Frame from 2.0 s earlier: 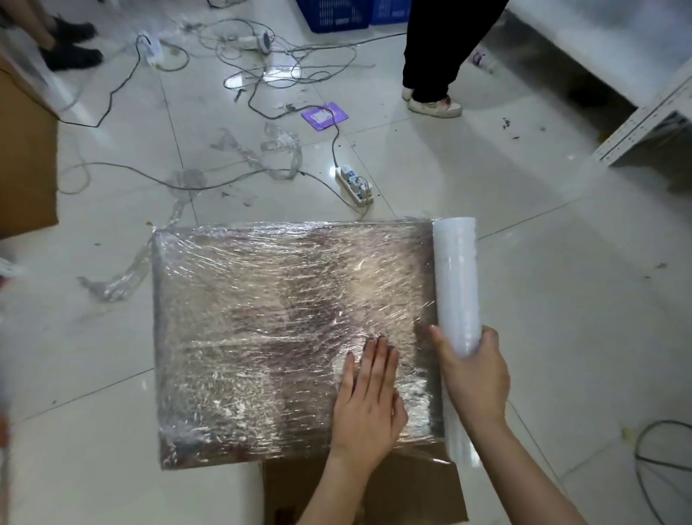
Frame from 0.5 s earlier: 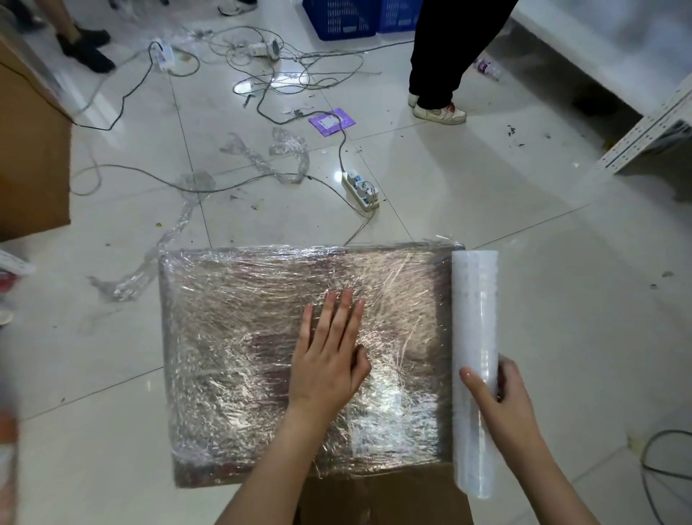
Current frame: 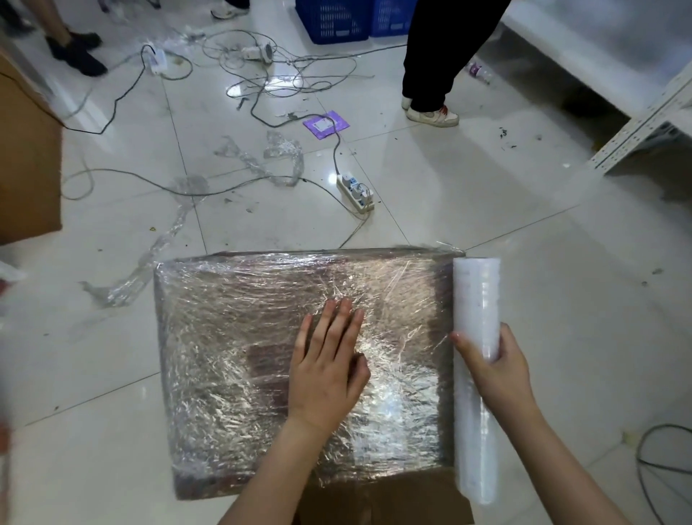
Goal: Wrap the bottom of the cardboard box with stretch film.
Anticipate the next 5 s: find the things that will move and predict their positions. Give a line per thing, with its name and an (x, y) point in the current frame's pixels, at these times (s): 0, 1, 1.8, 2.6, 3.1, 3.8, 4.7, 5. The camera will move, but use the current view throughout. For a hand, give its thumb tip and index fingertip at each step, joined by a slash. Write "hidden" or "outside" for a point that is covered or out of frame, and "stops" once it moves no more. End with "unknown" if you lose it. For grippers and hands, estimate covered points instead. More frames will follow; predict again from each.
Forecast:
film-wrapped cardboard box: (308, 370) (306, 366) (308, 368) (316, 375) (319, 373) (315, 366) (314, 359) (315, 349)
roll of stretch film: (476, 377) (479, 377) (486, 365) (492, 371) (492, 374) (488, 367) (495, 372) (491, 361)
left hand: (361, 351)/(352, 306) (393, 357)/(405, 310) (391, 355)/(400, 310) (417, 317)/(427, 274) (418, 325)/(430, 280) (415, 315)/(426, 273) (455, 329)/(466, 287) (449, 319)/(463, 274)
right hand: (453, 332)/(471, 327) (453, 355)/(483, 341) (449, 343)/(486, 312) (499, 318)/(491, 329) (502, 325)/(502, 350) (492, 316)/(475, 313) (481, 346)/(477, 336) (473, 354)/(468, 336)

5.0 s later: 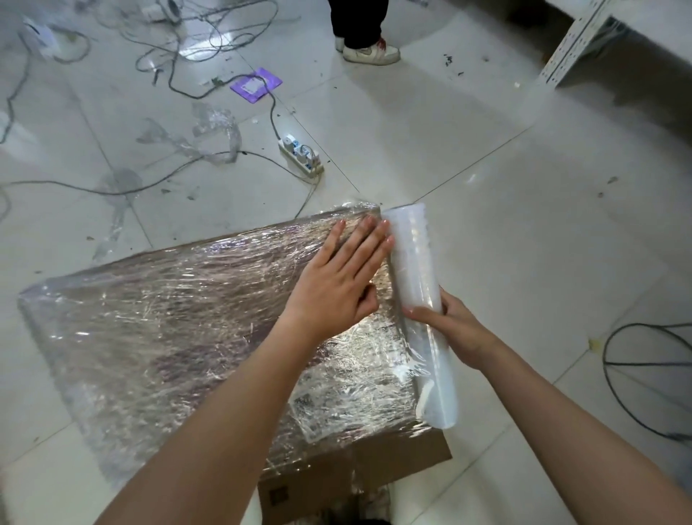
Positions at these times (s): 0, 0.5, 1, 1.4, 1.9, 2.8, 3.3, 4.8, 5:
film-wrapped cardboard box: (232, 344) (234, 355) (222, 357) (202, 364) (248, 321) (227, 303) (283, 290) (218, 367) (229, 370)
roll of stretch film: (423, 316) (425, 320) (415, 345) (407, 335) (400, 352) (288, 341) (307, 323) (260, 367) (258, 390)
left hand: (375, 281)/(382, 230) (376, 351)/(372, 304) (352, 322)/(283, 287) (342, 325)/(246, 288) (333, 327)/(232, 278) (241, 305)/(194, 276) (244, 299)/(189, 290) (185, 381)/(103, 373) (191, 400)/(95, 391)
right hand: (401, 313)/(401, 294) (404, 317)/(402, 307) (384, 335)/(394, 322) (367, 323)/(386, 310) (340, 348)/(388, 311) (201, 300)/(304, 281) (231, 312)/(298, 288) (214, 428)/(238, 332) (231, 446)/(230, 363)

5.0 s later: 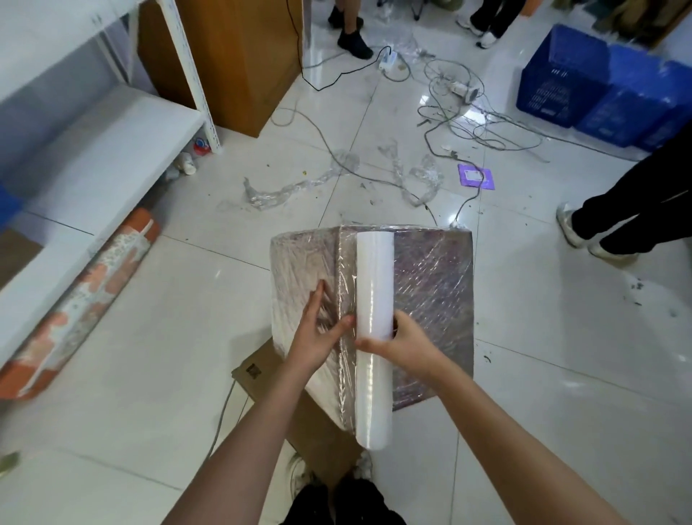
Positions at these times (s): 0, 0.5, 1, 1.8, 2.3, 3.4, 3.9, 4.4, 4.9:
film-wrapped cardboard box: (370, 319) (371, 324) (357, 327) (344, 333) (342, 332) (343, 343) (342, 342) (336, 334) (344, 336)
roll of stretch film: (374, 338) (359, 346) (332, 354) (318, 360) (332, 358) (333, 377) (339, 374) (357, 352) (356, 360)
left hand: (355, 315)/(322, 275) (325, 320)/(304, 278) (296, 324)/(277, 288) (273, 322)/(261, 292) (289, 294)/(247, 259) (295, 282)/(287, 281) (287, 279)/(283, 280) (277, 276)/(269, 287) (287, 267)/(277, 284)
right hand: (354, 344)/(369, 317) (332, 350)/(356, 315) (305, 354)/(331, 325) (288, 363)/(321, 328) (299, 353)/(334, 323) (304, 372)/(337, 343) (311, 369)/(337, 348) (323, 347)/(357, 324) (327, 352)/(352, 317)

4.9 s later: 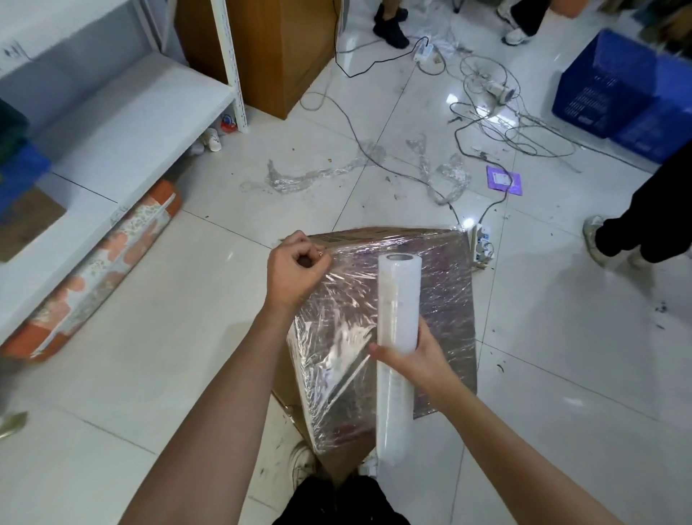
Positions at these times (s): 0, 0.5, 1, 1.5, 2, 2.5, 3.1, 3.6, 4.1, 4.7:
film-wrapped cardboard box: (384, 330) (380, 334) (386, 334) (386, 328) (383, 323) (385, 322) (384, 318) stops
roll of stretch film: (396, 357) (416, 346) (417, 346) (415, 337) (414, 329) (412, 326) (409, 324) (430, 311) (429, 308) (438, 310)
left hand: (329, 252)/(318, 269) (333, 240)/(314, 268) (331, 250)/(320, 268) (314, 228)/(307, 236) (350, 297)/(329, 261) (371, 318)/(348, 285) (338, 329)/(313, 299) (341, 326)/(318, 293) (364, 349)/(340, 317) (361, 350)/(338, 321)
right hand: (367, 346)/(393, 311) (382, 314)/(425, 313) (381, 315)/(430, 315) (379, 306)/(424, 306) (376, 305)/(419, 301) (386, 326)/(411, 293) (392, 345)/(408, 296) (405, 318)/(434, 283) (405, 316)/(420, 292) (411, 316)/(435, 289)

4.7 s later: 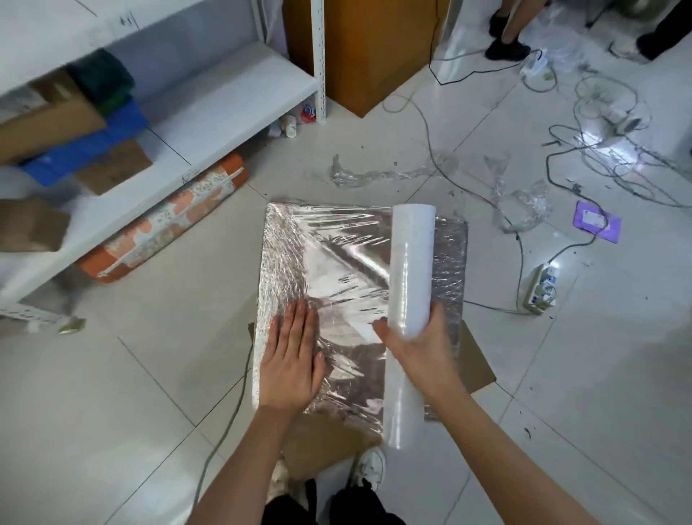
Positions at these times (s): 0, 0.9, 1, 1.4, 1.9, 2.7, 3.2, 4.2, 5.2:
film-wrapped cardboard box: (360, 314) (356, 293) (356, 295) (352, 295) (359, 297) (351, 308) (350, 311) (355, 296) (352, 286)
roll of stretch film: (408, 325) (413, 304) (409, 309) (430, 309) (443, 312) (445, 326) (444, 335) (447, 316) (446, 302)
left hand: (319, 344)/(307, 307) (350, 331)/(332, 294) (348, 335)/(330, 298) (347, 336)/(331, 298) (357, 336)/(335, 300) (369, 323)/(349, 286) (349, 273)/(335, 235) (424, 250)/(412, 207) (392, 325)/(383, 282)
right hand: (372, 321)/(414, 301) (385, 301)/(412, 289) (381, 315)/(407, 296) (395, 316)/(434, 290) (411, 301)/(447, 297) (418, 319)/(449, 318) (417, 330)/(448, 321) (419, 308)/(451, 311) (413, 296)/(448, 298)

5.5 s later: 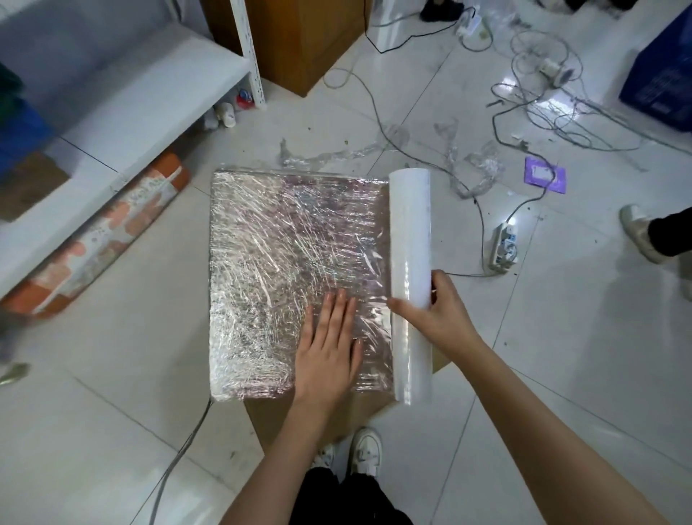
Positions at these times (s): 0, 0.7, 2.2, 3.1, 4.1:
film-wrapped cardboard box: (310, 284) (317, 290) (329, 292) (328, 271) (308, 236)
roll of stretch film: (411, 286) (444, 289) (451, 292) (446, 283) (421, 259)
left hand: (359, 336)/(346, 292) (357, 339)/(344, 297) (433, 333)/(415, 290) (421, 227)/(406, 188) (407, 192)/(395, 166)
right hand: (384, 300)/(412, 277) (408, 284)/(448, 279) (439, 288)/(446, 281) (445, 271)/(438, 268) (407, 254)/(418, 242)

